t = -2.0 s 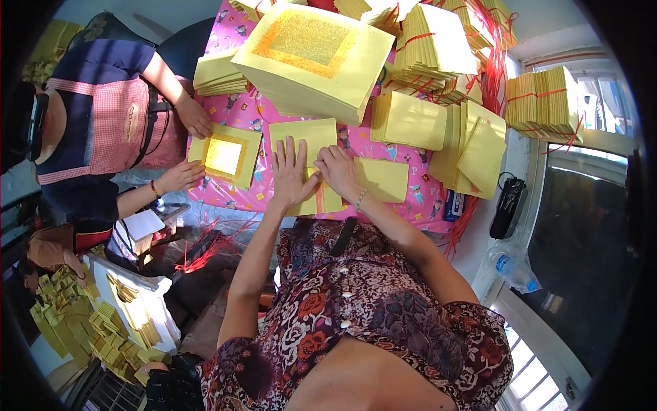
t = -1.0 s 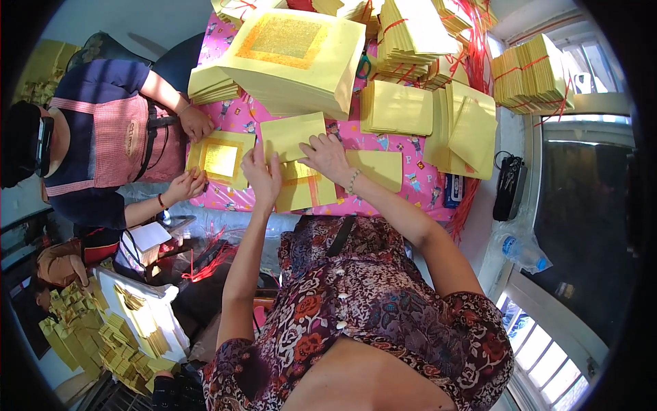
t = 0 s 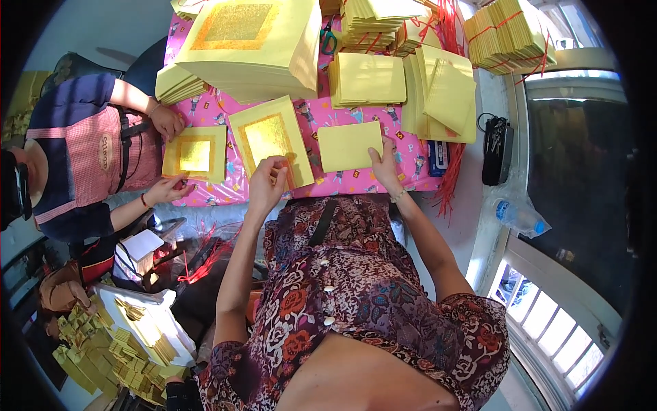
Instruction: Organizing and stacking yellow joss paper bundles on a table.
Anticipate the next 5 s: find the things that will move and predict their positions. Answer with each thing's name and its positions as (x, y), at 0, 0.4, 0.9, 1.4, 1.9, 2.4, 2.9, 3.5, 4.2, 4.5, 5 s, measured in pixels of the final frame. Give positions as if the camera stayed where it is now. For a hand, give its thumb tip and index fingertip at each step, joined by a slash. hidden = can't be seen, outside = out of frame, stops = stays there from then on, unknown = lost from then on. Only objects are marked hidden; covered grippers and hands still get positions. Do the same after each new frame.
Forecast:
yellow joss paper packet with gold foil: (270, 144) (269, 146) (266, 146) (265, 145) (266, 146) (266, 147) (261, 126) stops
left hand: (285, 170)/(282, 160) (290, 190)/(281, 172) (284, 193)/(280, 183) (284, 187)/(281, 184) (284, 186)/(280, 185) (260, 175)/(253, 164) (247, 139)/(228, 129) (287, 152)/(273, 125) unknown
right hand: (371, 148)/(379, 137) (370, 150)/(381, 139) (311, 183)/(310, 172) (305, 180)/(307, 176) (305, 180)/(307, 176) (304, 157)/(305, 151) (288, 126)/(292, 120) (288, 126)/(298, 125) (286, 125)/(302, 127) (285, 129)/(295, 123) (286, 146)/(290, 141)

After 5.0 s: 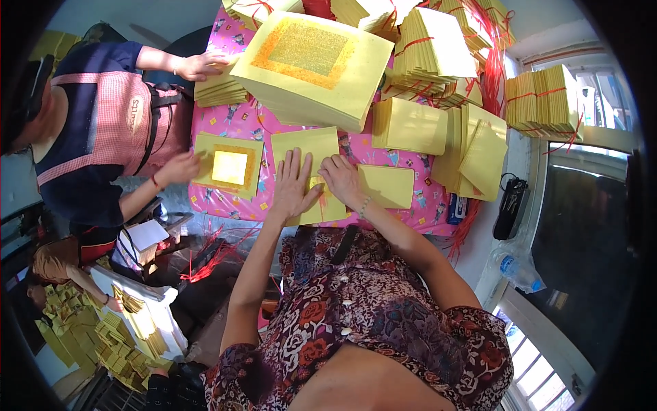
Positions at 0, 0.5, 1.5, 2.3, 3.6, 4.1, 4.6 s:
yellow joss paper packet with gold foil: (305, 150) (304, 149) (371, 175) (378, 185) (384, 185) stops
yellow joss paper packet with gold foil: (323, 203) (323, 203) (323, 203) (323, 203) (309, 170) stops
right hand: (321, 173)/(326, 169) (314, 175)/(323, 166) (387, 185)/(397, 175) (392, 190)/(403, 181) (331, 208)/(336, 206) (331, 208)/(336, 206) (336, 201)/(337, 195)

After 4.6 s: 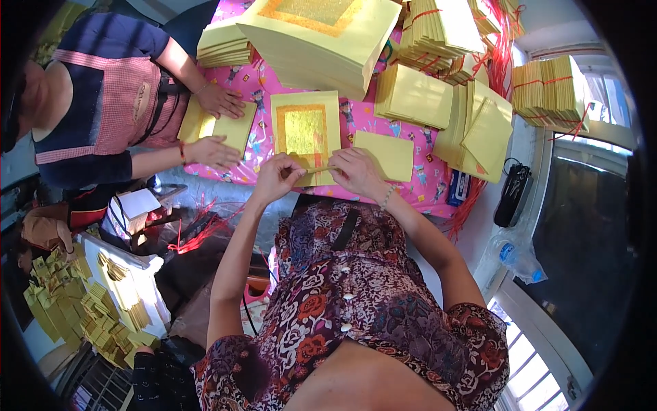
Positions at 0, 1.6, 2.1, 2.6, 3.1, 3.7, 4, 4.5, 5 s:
yellow joss paper packet with gold foil: (306, 136) (300, 113) (301, 113) (301, 112) (304, 115) (304, 114) (304, 113) (310, 111) (346, 131)
left hand: (301, 175)/(296, 170) (315, 138)/(312, 111) (316, 137)/(311, 111) (318, 136)/(311, 110) (320, 141)/(314, 112) (313, 153)/(304, 121) (313, 153)/(303, 121) (285, 125)/(270, 108) (306, 140)/(294, 120)
right hand: (334, 172)/(335, 164) (324, 100)/(331, 103) (324, 100)/(332, 103) (323, 99)/(332, 101) (324, 138)/(326, 134) (318, 137)/(326, 131) (316, 136)/(327, 129) (318, 138)/(322, 120) (363, 142)/(380, 127)

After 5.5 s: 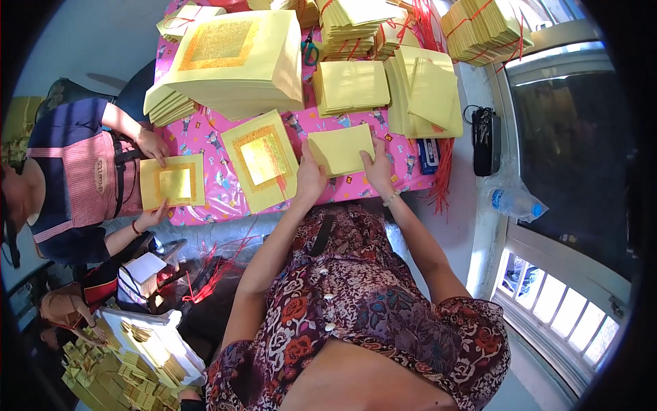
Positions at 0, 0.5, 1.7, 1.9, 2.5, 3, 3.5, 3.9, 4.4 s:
yellow joss paper packet with gold foil: (261, 160) (261, 160) (255, 161) (255, 161) (243, 161) (239, 135) (243, 136) (246, 136) (252, 138)
left hand: (320, 166)/(303, 139) (318, 168)/(314, 139) (286, 193)/(283, 192) (287, 194)/(284, 192) (275, 194)/(270, 191) (283, 171)/(269, 146) (286, 164)/(273, 139) (289, 165)/(275, 139) unknown
right hand: (363, 151)/(374, 138) (362, 153)/(372, 138) (304, 185)/(308, 181) (304, 185)/(309, 181) (297, 182)/(296, 176) (273, 128)/(275, 126) (282, 130)/(286, 128) stops

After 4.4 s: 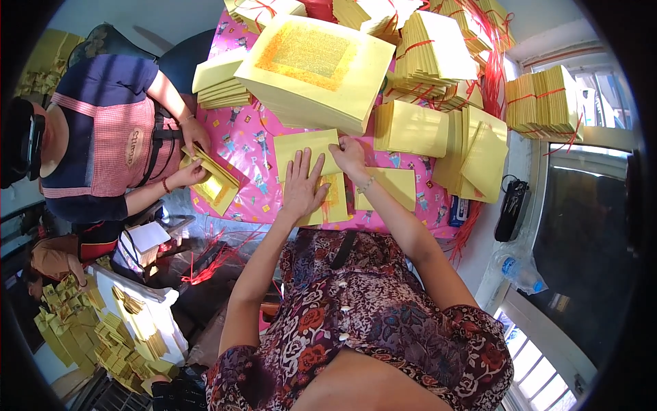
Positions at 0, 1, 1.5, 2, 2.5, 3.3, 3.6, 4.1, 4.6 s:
yellow joss paper packet with gold foil: (307, 153) (308, 153) (309, 154) (311, 152) (309, 147) (380, 184) (374, 186) (377, 192) (377, 192)
yellow joss paper packet with gold foil: (328, 200) (328, 200) (328, 200) (328, 200) (328, 200) (328, 200) (328, 200) (303, 186) (300, 190)
right hand: (331, 145)/(335, 146) (329, 167)/(330, 160) (328, 172)/(330, 166) (323, 174)/(330, 163) (319, 170)/(322, 160) (391, 192)/(404, 179) (388, 194)/(401, 180) (340, 207)/(340, 193) (329, 212)/(333, 205)

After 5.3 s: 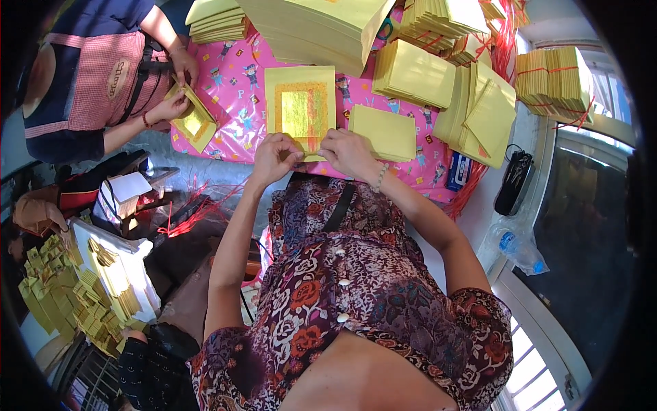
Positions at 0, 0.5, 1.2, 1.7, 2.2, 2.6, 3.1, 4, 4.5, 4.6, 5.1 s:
yellow joss paper packet with gold foil: (301, 112) (300, 112) (298, 99) (299, 86) (296, 87) (295, 88) (295, 87) (298, 84) (297, 84) (297, 85) (302, 86)
left hand: (299, 157)/(297, 153) (298, 157)/(294, 153) (309, 142)/(307, 118) (318, 120)/(317, 89) (318, 121)/(312, 99) (317, 122)/(311, 95) (318, 122)/(311, 95) (316, 126)/(311, 90) (302, 138)/(295, 104) (298, 133)/(292, 101) (264, 102)/(249, 96)
right hand: (322, 155)/(327, 153) (321, 155)/(327, 154) (323, 104)/(325, 98) (321, 86)/(329, 82) (300, 83)/(295, 63) (301, 81)/(296, 69) (302, 82)/(294, 67) (318, 112)/(320, 103) (312, 119)/(317, 104) (311, 118)/(315, 105) (318, 113)/(321, 107)

